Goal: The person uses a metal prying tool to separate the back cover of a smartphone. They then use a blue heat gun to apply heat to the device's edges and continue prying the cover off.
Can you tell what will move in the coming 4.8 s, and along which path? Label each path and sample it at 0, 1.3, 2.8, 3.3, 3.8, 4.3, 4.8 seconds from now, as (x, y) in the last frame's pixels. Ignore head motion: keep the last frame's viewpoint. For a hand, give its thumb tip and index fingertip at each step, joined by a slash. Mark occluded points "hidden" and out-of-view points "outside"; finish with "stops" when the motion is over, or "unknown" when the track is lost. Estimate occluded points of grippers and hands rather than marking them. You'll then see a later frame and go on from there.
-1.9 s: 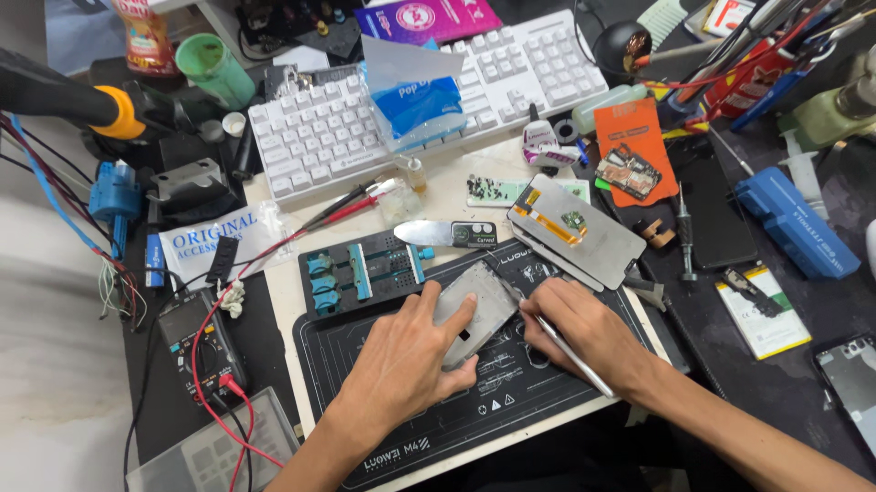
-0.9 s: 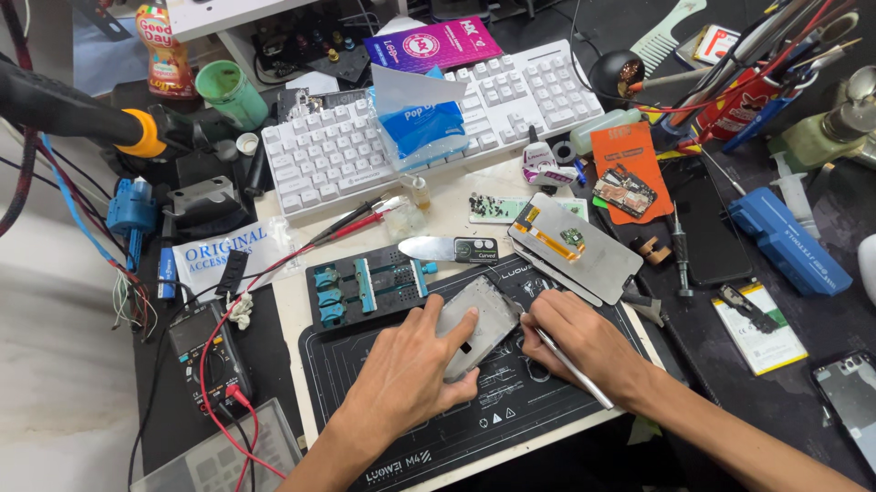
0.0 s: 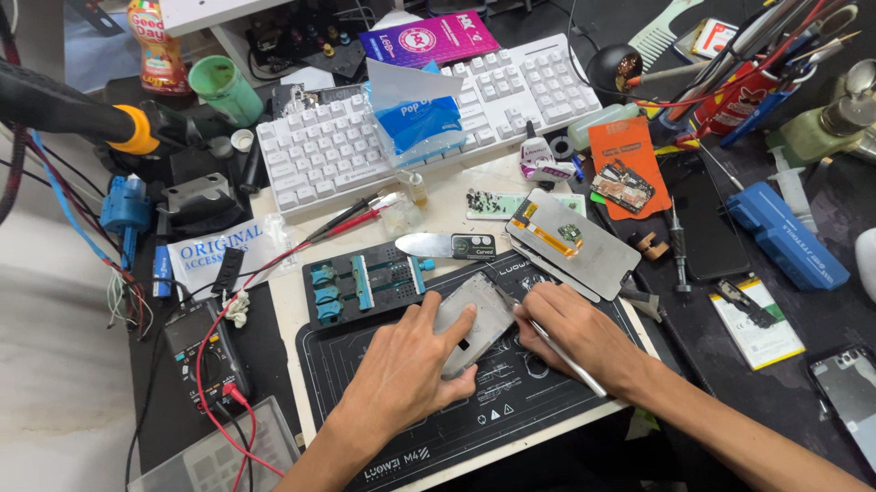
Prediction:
gray smartphone frame: (467, 323) (518, 314) (536, 310) (544, 320) (536, 323) (526, 328) (493, 332)
silver metal prying knife: (553, 343) (604, 290) (600, 321) (618, 314) (666, 310) (676, 315) (599, 347)
left hand: (472, 378)/(467, 309) (506, 368)/(518, 299) (522, 367)/(521, 309) (534, 374)/(531, 314) (523, 375)/(516, 320) (517, 380)/(510, 322) (490, 386)/(479, 330)
right hand: (523, 334)/(527, 317) (547, 283)/(546, 279) (573, 289)/(580, 275) (590, 273)/(601, 262) (629, 290)/(647, 281) (625, 290)/(639, 284) (554, 332)/(563, 309)

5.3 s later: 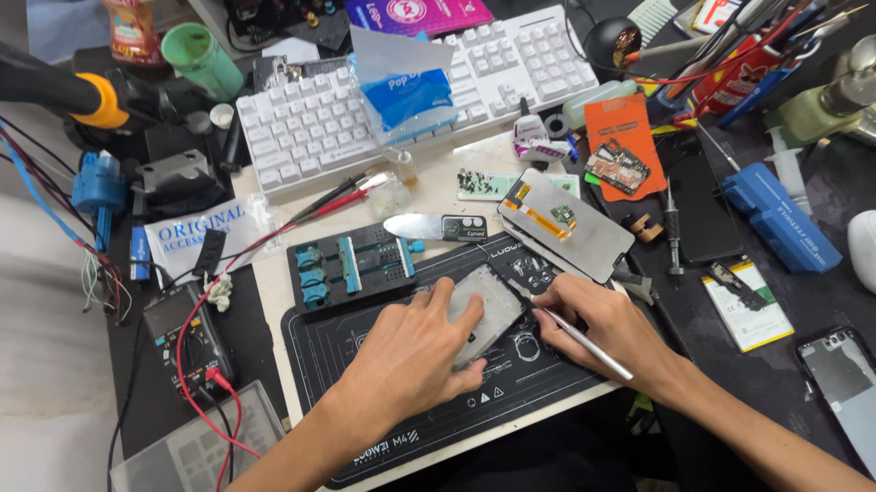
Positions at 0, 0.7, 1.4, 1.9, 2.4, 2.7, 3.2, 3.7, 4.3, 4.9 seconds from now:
silver metal prying knife: (579, 338) (586, 362) (584, 363) (572, 353) (578, 357) (574, 355) (578, 356) (577, 357) (558, 339) (570, 348)
right hand: (538, 324)/(546, 308) (544, 342)/(558, 329) (547, 345)/(558, 332) (542, 342)/(548, 327) (541, 342)/(548, 330) (542, 341)/(549, 329) (540, 342)/(546, 328) (538, 339)/(547, 328) (525, 330)/(532, 315) (532, 332)/(538, 318)

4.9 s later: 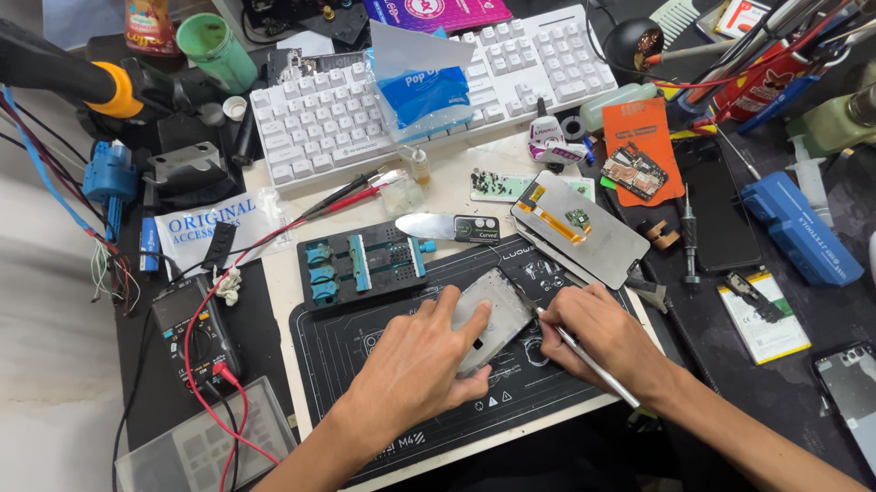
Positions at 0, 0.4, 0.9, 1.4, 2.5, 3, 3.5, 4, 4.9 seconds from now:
silver metal prying knife: (583, 354) (579, 355) (576, 354) (566, 348) stops

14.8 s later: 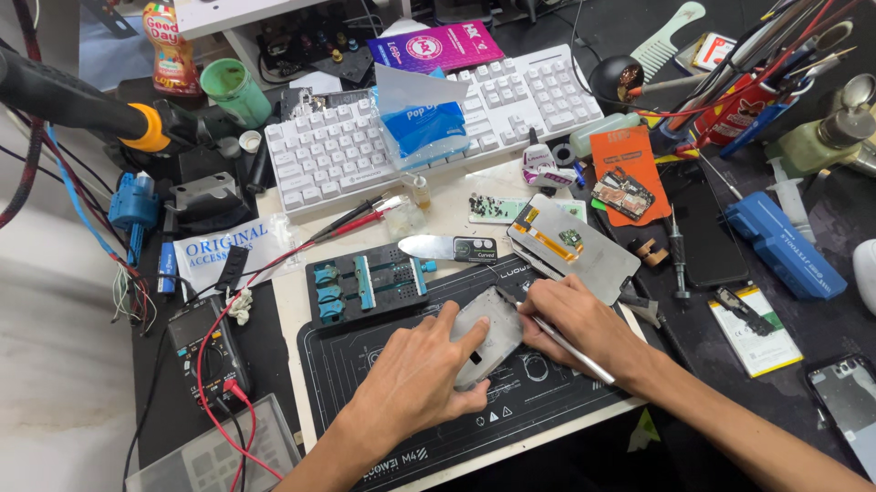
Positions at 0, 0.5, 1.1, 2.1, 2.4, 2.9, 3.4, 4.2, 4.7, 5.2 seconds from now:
gray smartphone frame: (479, 336) (479, 337) (482, 333) (495, 331) (494, 331) (496, 329) (497, 329) (475, 305) (470, 300) (503, 322)
silver metal prying knife: (557, 338) (554, 338) (563, 313) (560, 312) (553, 324) (545, 313) (548, 312) (565, 313) (597, 309) (583, 288)
left hand: (483, 395)/(479, 325) (481, 393)/(479, 321) (482, 387)/(480, 316) (488, 384)/(493, 318) (488, 382)/(493, 316) (496, 383)/(495, 313) (502, 384)/(500, 308) (485, 355)/(473, 285) (483, 349)/(467, 279) (503, 374)/(502, 300)
right hand: (521, 331)/(532, 316) (525, 330)/(525, 316) (523, 299)/(522, 277) (527, 290)/(533, 280) (524, 288)/(535, 277) (529, 296)/(536, 279) (526, 283)/(538, 271) (532, 274)/(542, 268) (538, 299)/(558, 288) (525, 273)/(536, 268)

